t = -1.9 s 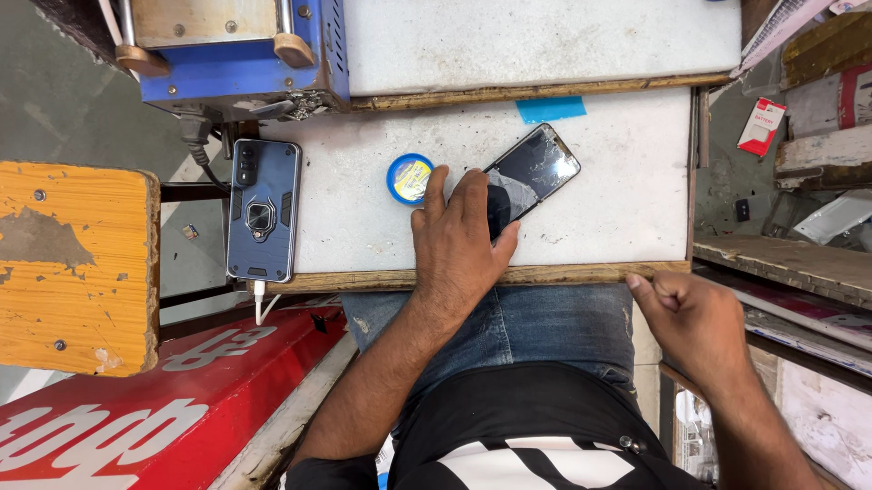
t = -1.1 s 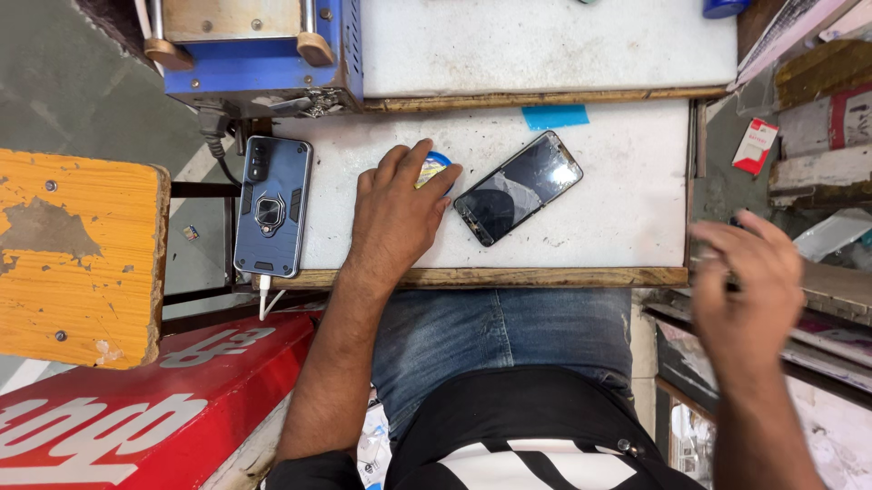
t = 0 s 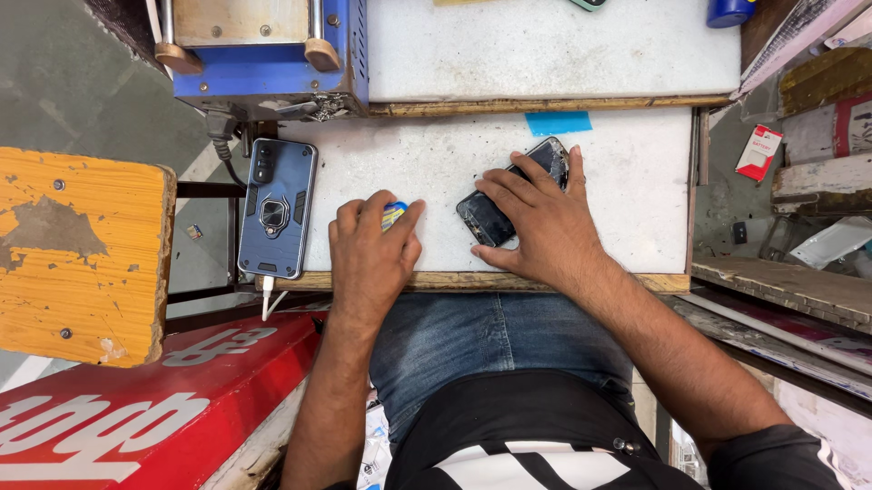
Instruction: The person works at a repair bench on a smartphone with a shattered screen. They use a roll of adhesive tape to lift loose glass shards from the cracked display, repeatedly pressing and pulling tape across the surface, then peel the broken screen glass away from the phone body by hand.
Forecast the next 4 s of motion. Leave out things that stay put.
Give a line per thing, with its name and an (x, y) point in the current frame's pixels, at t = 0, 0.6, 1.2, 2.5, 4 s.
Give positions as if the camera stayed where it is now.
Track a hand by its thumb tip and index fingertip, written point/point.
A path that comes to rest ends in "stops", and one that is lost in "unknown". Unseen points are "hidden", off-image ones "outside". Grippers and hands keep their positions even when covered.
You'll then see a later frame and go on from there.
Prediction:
small blue spool with yellow label: (388, 219) (364, 256) (352, 289) (352, 214) (352, 214)
left hand: (415, 233)/(422, 204) (391, 271)/(396, 241) (380, 308)/(383, 275) (425, 228)/(420, 194) (517, 236)/(496, 176)
right hand: (474, 253)/(480, 181) (473, 253)/(479, 182) (471, 251)/(477, 178) (536, 243)/(555, 219) (551, 208)/(554, 208)

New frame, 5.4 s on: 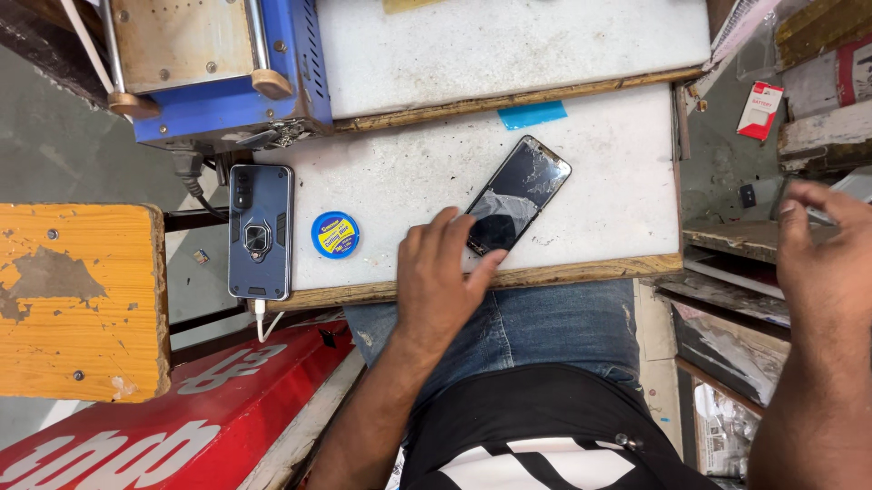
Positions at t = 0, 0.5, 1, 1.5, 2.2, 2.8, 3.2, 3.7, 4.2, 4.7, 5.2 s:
smartphone with shattered screen: (516, 197) (526, 198) (501, 215) stops
small blue spool with yellow label: (335, 234) (335, 234) (338, 233) (406, 256) (462, 295) (456, 299) (466, 291) (461, 292) (457, 292) (450, 300) (420, 282)
left hand: (500, 256)/(466, 216) (494, 259)/(491, 228) (345, 239)/(323, 221) (413, 255)/(398, 239) (457, 299)/(450, 291) (461, 307)/(455, 294) (467, 301)/(462, 285) (465, 300)/(459, 288) (457, 301)/(456, 288) (456, 305)/(449, 280) (424, 288)/(424, 265)
right hand: (790, 214)/(792, 201) (530, 250)/(538, 190) (591, 183)/(587, 154) (582, 222)/(575, 209) (504, 259)/(465, 223) (577, 200)/(564, 224) (487, 301)/(491, 276) (508, 304)/(511, 273) (549, 264)/(542, 264) (624, 224)/(618, 238) (559, 258)/(560, 247)

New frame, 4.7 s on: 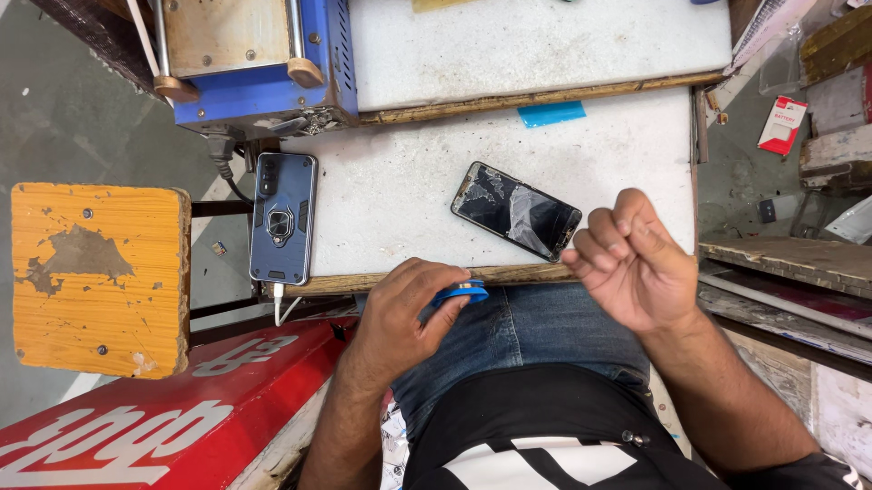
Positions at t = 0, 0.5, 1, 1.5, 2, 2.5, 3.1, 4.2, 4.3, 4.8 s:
smartphone with shattered screen: (516, 211) (516, 211) (516, 211) (516, 213) (516, 209) (512, 206) (512, 204) (491, 200) stops
small blue spool with yellow label: (462, 291) (433, 272) (438, 251) (443, 254) (456, 239) hidden hidden (394, 221) (394, 221) (413, 207)
left hand: (467, 299)/(462, 274) (437, 280)/(438, 257) (446, 246)/(456, 235) (469, 244)/(462, 213) (489, 239)/(467, 215) (450, 242)/(462, 230) (455, 252)/(464, 244) (526, 264)/(528, 169) stops
right hand: (638, 225)/(631, 238) (572, 258)/(573, 248) (565, 170)/(551, 189) (547, 247)/(529, 177) (572, 250)/(546, 185) (571, 246)/(566, 194) (571, 249)/(573, 197) (572, 216)/(603, 224) (588, 220)/(623, 230) (633, 249)/(668, 272)

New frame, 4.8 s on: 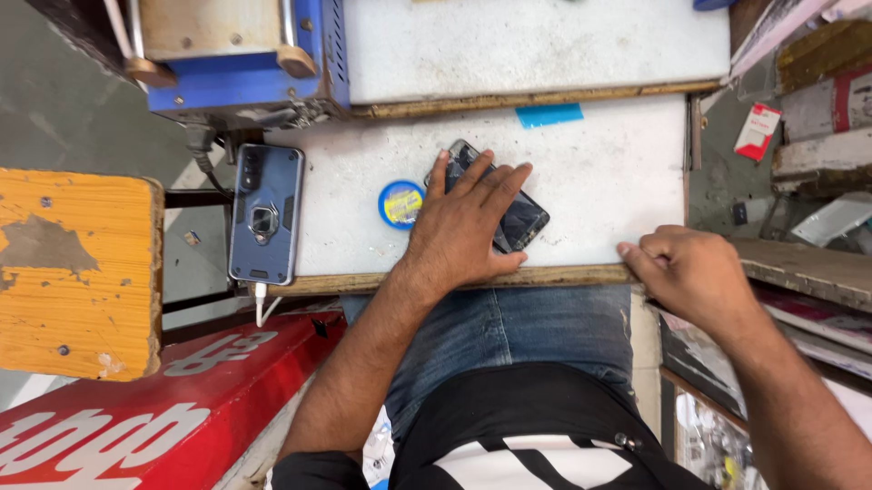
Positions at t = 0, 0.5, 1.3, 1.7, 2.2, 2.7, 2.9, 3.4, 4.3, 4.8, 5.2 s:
smartphone with shattered screen: (488, 197) (487, 199) (484, 193) (482, 194) (481, 193) (483, 192) (483, 192) (481, 189) (483, 186) (486, 195) (499, 180)
small blue spool with yellow label: (402, 204) (406, 166) (381, 244) (359, 282) (356, 329) (354, 381) (357, 404) (356, 419) hidden hidden hidden
left hand: (519, 261)/(521, 165) (448, 206)/(443, 152) (407, 259)/(411, 225) (386, 295)/(388, 267) (384, 348)/(390, 319) (379, 398)/(391, 369) (377, 396)/(385, 368) (374, 411)/(391, 377) (370, 479)/(383, 464) (371, 469)/(385, 441) (382, 476)/(383, 479)
right hand: (620, 252)/(652, 275) (579, 254)/(606, 211) (495, 243)/(532, 182) (494, 241)/(530, 180) (492, 240)/(527, 180) (492, 240)/(530, 180) (494, 246)/(533, 171) (506, 244)/(537, 190) (501, 242)/(538, 190) (511, 253)/(542, 195) (520, 243)/(551, 191)

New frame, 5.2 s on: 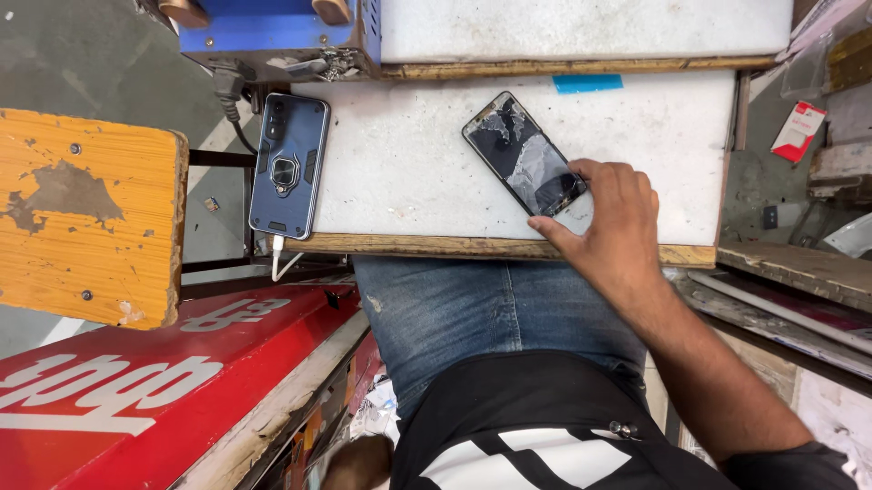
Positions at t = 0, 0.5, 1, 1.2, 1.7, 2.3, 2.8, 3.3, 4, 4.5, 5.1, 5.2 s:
small blue spool with yellow label: hidden hidden hidden (415, 222) (436, 196) (457, 168) (459, 175) hidden hidden (407, 189) (414, 198) (423, 191)
left hand: (383, 447)/(384, 450) (453, 293)/(461, 266) (437, 249)/(444, 206) (440, 236)/(457, 209) (455, 173)/(464, 150) (500, 213)/(499, 163) (504, 214)/(497, 184) (505, 211)/(490, 190) (505, 212)/(485, 199) (447, 221)/(446, 178) (553, 234)/(560, 169) (553, 231)/(560, 168)
right hand: (540, 224)/(578, 172) (528, 332)/(504, 322) (748, 204)/(715, 222) (776, 159)/(753, 192) (538, 119)/(569, 120) (575, 233)/(578, 159) (570, 233)/(564, 167) (575, 228)/(578, 186) (573, 226)/(579, 192) (565, 225)/(580, 202) (591, 197)/(614, 218) (603, 206)/(631, 235)

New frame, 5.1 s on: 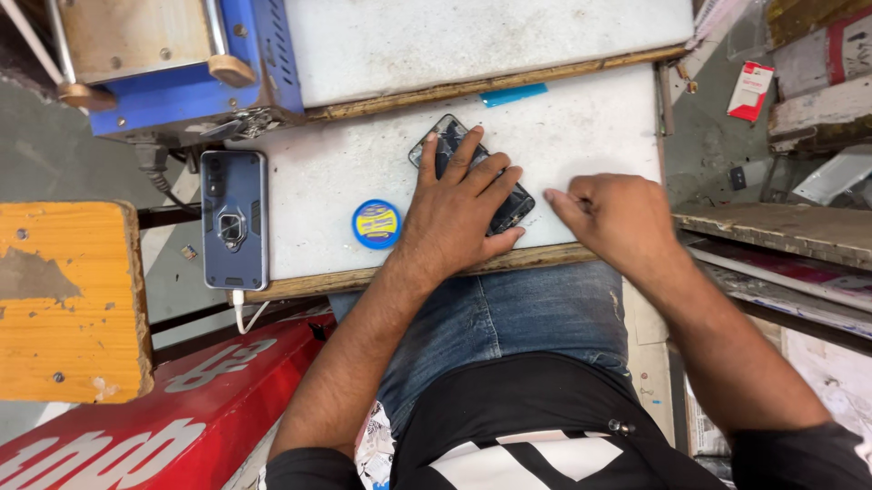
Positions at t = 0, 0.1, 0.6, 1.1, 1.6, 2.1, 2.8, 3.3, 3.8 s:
smartphone with shattered screen: (471, 177) (472, 176) (473, 177) (473, 177) (467, 178) (455, 182) stops
small blue spool with yellow label: (376, 225) (383, 217) (393, 186) (406, 177) (382, 195) (352, 246) (319, 256) stops
left hand: (518, 238)/(513, 173) (518, 235)/(513, 173) (521, 236)/(514, 174) (439, 210)/(430, 167) (407, 212)/(411, 191) (377, 253)/(376, 229) (491, 244)/(483, 160) (496, 237)/(483, 154) (350, 259)/(346, 232)
right hand: (548, 196)/(575, 212) (562, 203)/(594, 225) (600, 255)/(614, 258) (523, 256)/(557, 194) (492, 236)/(525, 170) (492, 233)/(524, 170) (539, 196)/(550, 190) (711, 187)/(718, 185) (647, 170)/(661, 137)

